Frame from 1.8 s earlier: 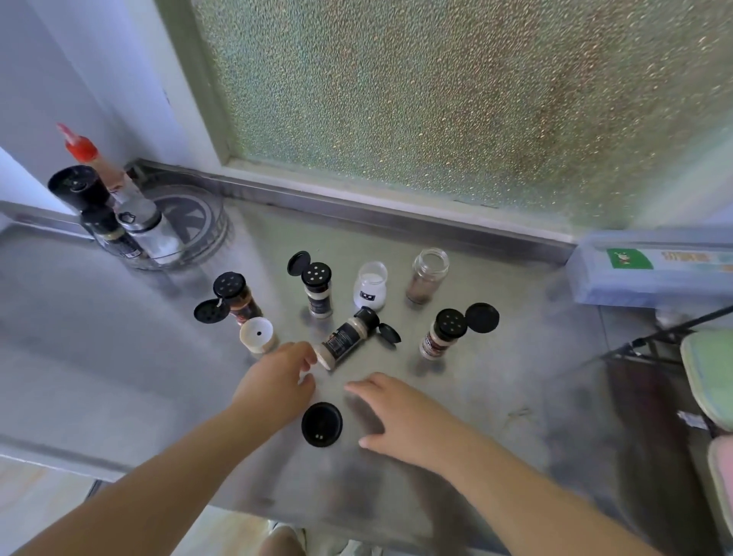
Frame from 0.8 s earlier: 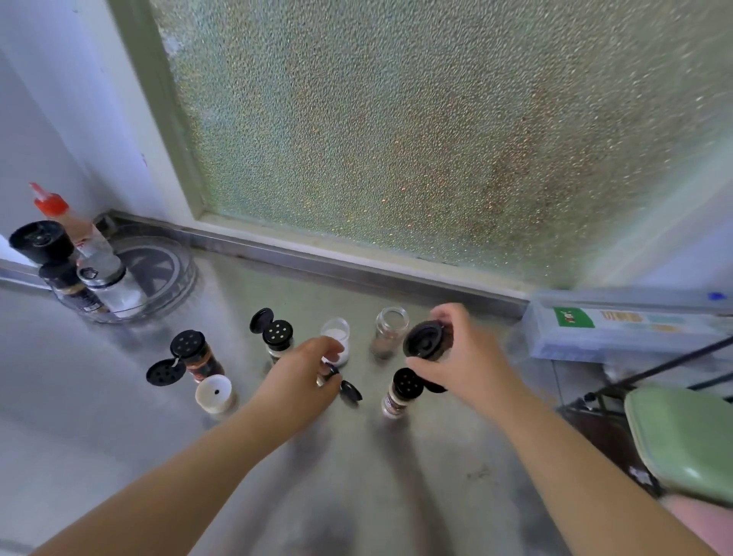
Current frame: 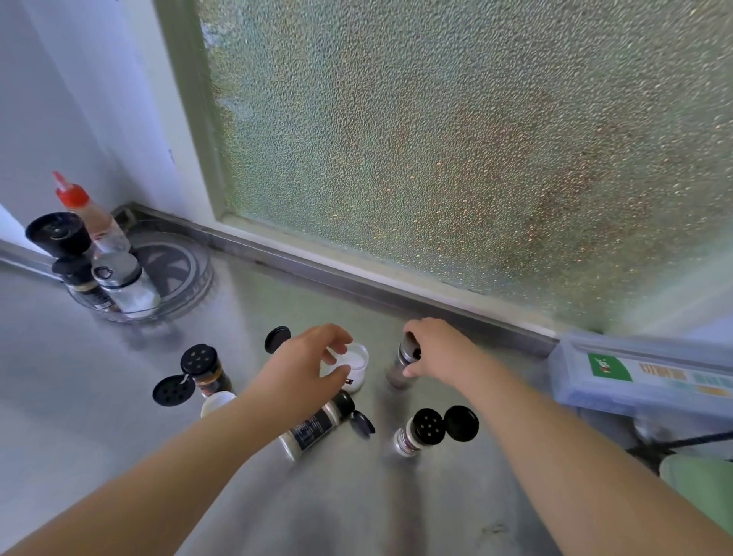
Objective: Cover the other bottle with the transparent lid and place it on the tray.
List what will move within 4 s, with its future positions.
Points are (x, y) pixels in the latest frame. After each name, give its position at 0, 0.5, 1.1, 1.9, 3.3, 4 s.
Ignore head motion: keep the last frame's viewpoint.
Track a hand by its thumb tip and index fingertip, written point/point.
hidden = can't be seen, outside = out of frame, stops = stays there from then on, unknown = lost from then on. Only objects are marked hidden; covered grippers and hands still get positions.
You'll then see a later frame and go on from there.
glass spice jar: (402, 367) (412, 345) (322, 322) (165, 295) (182, 304) (187, 288)
steel and black jar lid: (411, 346) (425, 329) (365, 300) (196, 275) (174, 283) (176, 271)
left hand: (346, 362)/(355, 338) (340, 355)/(348, 330) (357, 369)/(359, 276) (194, 365)/(216, 208) (218, 382)/(228, 205) (213, 369)/(205, 226)
right hand: (403, 373)/(407, 338) (412, 360)/(407, 310) (350, 357)/(320, 247) (181, 325)/(181, 223) (154, 351)/(136, 211) (154, 373)/(112, 142)

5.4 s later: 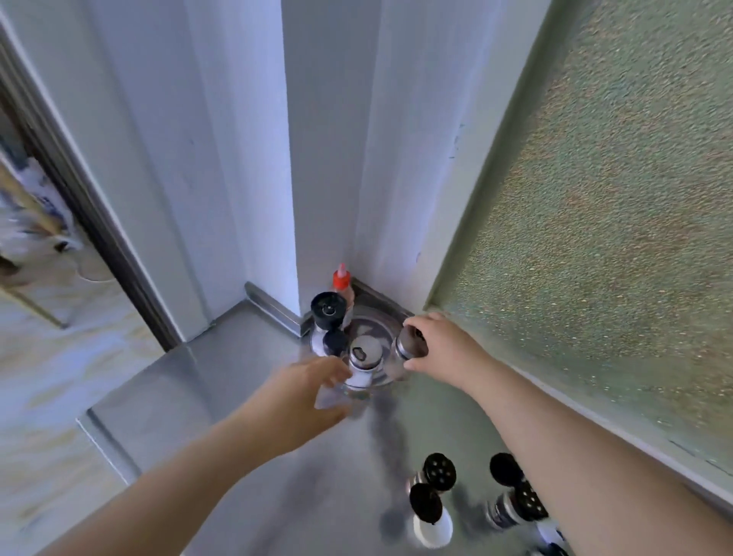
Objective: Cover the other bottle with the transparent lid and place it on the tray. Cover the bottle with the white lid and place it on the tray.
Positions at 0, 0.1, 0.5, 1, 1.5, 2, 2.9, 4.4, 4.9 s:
glass spice jar: (404, 349) (395, 347) (387, 360) stops
steel and black jar lid: (413, 340) (404, 338) (393, 343) stops
clear bottle of white seasoning: (550, 531) (550, 531) (550, 531) (550, 531) (561, 521) (638, 539) (383, 486) (622, 519) (638, 546)
white bottle lid: (433, 530) (433, 530) (433, 530) (433, 530) (433, 530) (431, 528) (428, 526) outside outside
left hand: (354, 404)/(354, 371) (344, 397)/(346, 370) (356, 390)/(359, 369) (448, 417)/(456, 394) (562, 528)/(569, 498) outside/(619, 496) outside/(406, 478) outside/(723, 522) outside
right hand: (403, 365)/(402, 319) (395, 362)/(394, 318) (388, 363)/(385, 319) (514, 391)/(508, 357) (578, 541)/(575, 490) outside/(656, 506) (420, 537)/(437, 509) outside outside

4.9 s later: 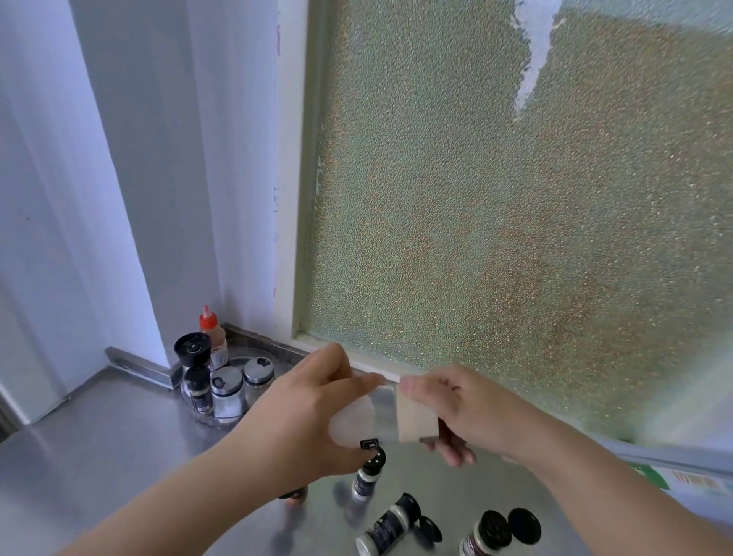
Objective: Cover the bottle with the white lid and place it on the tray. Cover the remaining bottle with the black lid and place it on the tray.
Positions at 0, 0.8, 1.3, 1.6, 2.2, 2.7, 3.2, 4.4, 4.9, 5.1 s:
glass spice jar: (260, 384) (260, 384) (260, 384) (260, 384) (260, 384) (260, 384) (205, 389) stops
steel and black jar lid: (258, 369) (258, 369) (258, 369) (258, 369) (258, 369) (258, 369) (205, 369) stops
clear bottle of white seasoning: (363, 420) (351, 416) (312, 407) (283, 396) (271, 371) (277, 373) (235, 393) (235, 403) stops
white bottle lid: (416, 413) (398, 404) (352, 387) (321, 374) (295, 346) (295, 351) (246, 371) (233, 380) stops
black-capped shaker of orange spice: (294, 495) (294, 495) (294, 495) (294, 495) (294, 495) (294, 495) (294, 495) (320, 434) (391, 405) (418, 424)
left hand: (378, 458)/(388, 383) (370, 456)/(372, 372) (333, 438)/(332, 369) (305, 425)/(305, 361) (274, 392)/(264, 334) (231, 410)/(247, 374) (192, 392)/(211, 360) (318, 452)/(326, 428) (402, 435)/(416, 386) (427, 460)/(439, 394)
right hand: (393, 380)/(415, 433) (391, 375)/(373, 365) (352, 397)/(342, 364) (308, 391)/(312, 357) (275, 365)/(289, 342) (276, 372)/(287, 345) (235, 390)/(240, 362) (353, 454)/(354, 407) (408, 430)/(407, 395) (449, 414)/(434, 413)

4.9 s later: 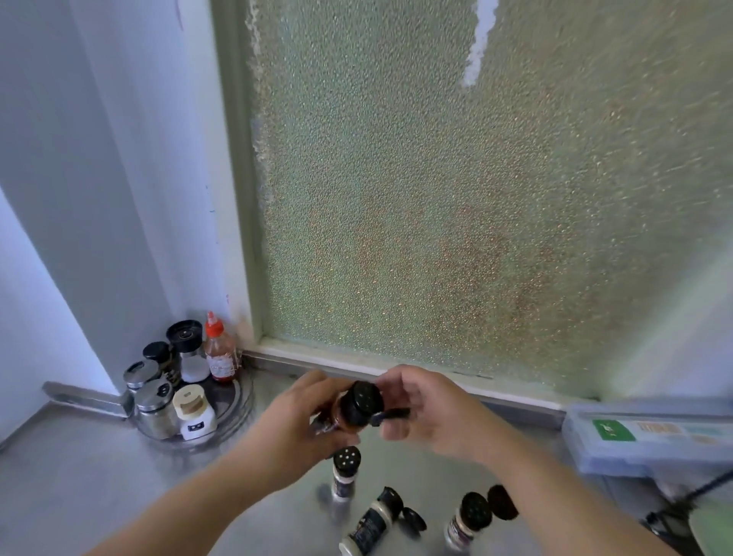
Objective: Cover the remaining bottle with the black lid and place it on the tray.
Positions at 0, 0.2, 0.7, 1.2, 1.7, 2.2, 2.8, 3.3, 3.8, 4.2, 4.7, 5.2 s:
black-capped shaker of orange spice: (347, 412) (373, 428) (365, 436) (364, 430) (357, 433) (331, 437) (247, 418) (224, 394) stops
black-capped shaker of pale spice: (345, 473) (345, 473) (345, 473) (345, 473) (345, 473) (345, 473) (345, 473) (345, 473) (345, 473) (344, 469) (362, 467) (362, 424)
left hand: (362, 442)/(372, 387) (388, 466)/(396, 393) (387, 467)/(390, 423) (376, 460)/(382, 403) (373, 464)/(374, 409) (347, 472)/(344, 424) (223, 448)/(215, 399) (154, 414)/(158, 387) (262, 422)/(267, 398) (353, 482)/(360, 426) (357, 474)/(374, 435) (359, 392)/(359, 363)
right hand: (364, 438)/(364, 397) (399, 420)/(392, 414) (394, 444)/(378, 377) (380, 441)/(370, 388) (362, 437)/(361, 404) (333, 467)/(321, 409) (233, 415)/(239, 394) (216, 393)/(218, 365) (297, 375)/(298, 349) (381, 449)/(377, 422) (346, 483)/(345, 445) (342, 434)/(350, 417)

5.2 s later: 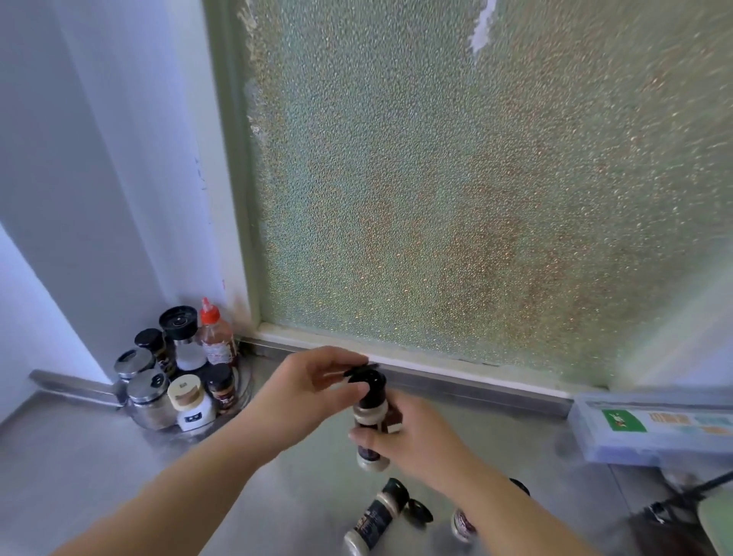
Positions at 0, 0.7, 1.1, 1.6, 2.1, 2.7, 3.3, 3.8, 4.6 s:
black-capped shaker of pale spice: (370, 420) (388, 441) (380, 438) (388, 443) (381, 434) (379, 447) (299, 453) (213, 318) (183, 366)
left hand: (369, 390)/(369, 358) (399, 454)/(385, 388) (391, 442)/(380, 414) (392, 414)/(371, 417) (365, 436)/(389, 407) (358, 445)/(370, 417) (290, 459)/(289, 436) (207, 312)/(204, 288) (177, 362)/(185, 341)
right hand: (350, 433)/(358, 414) (362, 468)/(370, 436) (356, 475)/(366, 447) (360, 475)/(371, 449) (355, 473)/(368, 455) (360, 491)/(369, 447) (286, 487)/(304, 474) (277, 402)/(283, 368) (275, 415)/(273, 397)

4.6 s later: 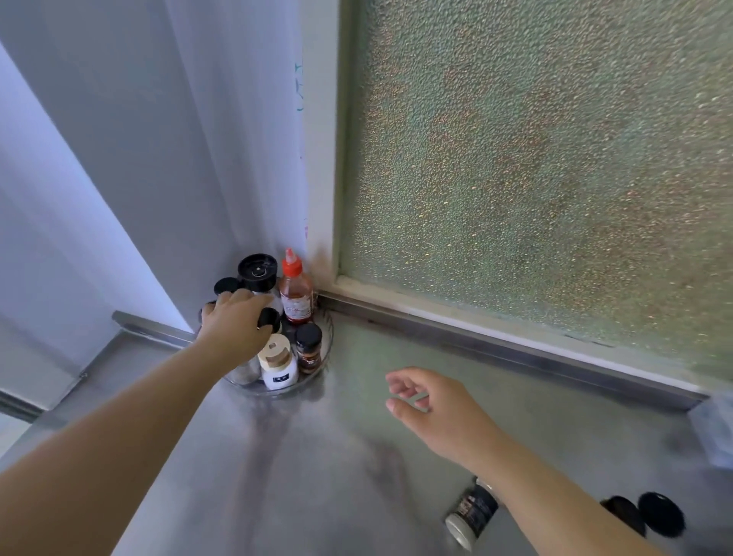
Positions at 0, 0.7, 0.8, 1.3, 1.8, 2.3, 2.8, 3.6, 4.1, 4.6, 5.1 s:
black-capped shaker with dark label: (473, 512) (480, 508) (482, 504) (533, 476) (568, 529) (522, 499) (477, 489) (438, 469) (348, 323) (311, 314) (343, 344)
left hand: (265, 320)/(270, 296) (496, 502)/(475, 464) (503, 509)/(480, 471) (533, 501)/(563, 460) (543, 529)/(602, 478) (501, 505)/(513, 414) (456, 481)/(473, 412) (429, 483)/(439, 429) (293, 403)/(290, 357) (267, 378)/(275, 344) (470, 419)/(476, 394)
right hand: (387, 398)/(382, 375) (575, 506)/(563, 477) (598, 524)/(586, 495) outside/(597, 451) outside/(565, 480) (561, 527)/(539, 450) (503, 516)/(471, 427) (448, 468)/(435, 420) (349, 321)/(351, 291) (322, 328)/(306, 292) (538, 409)/(530, 366)

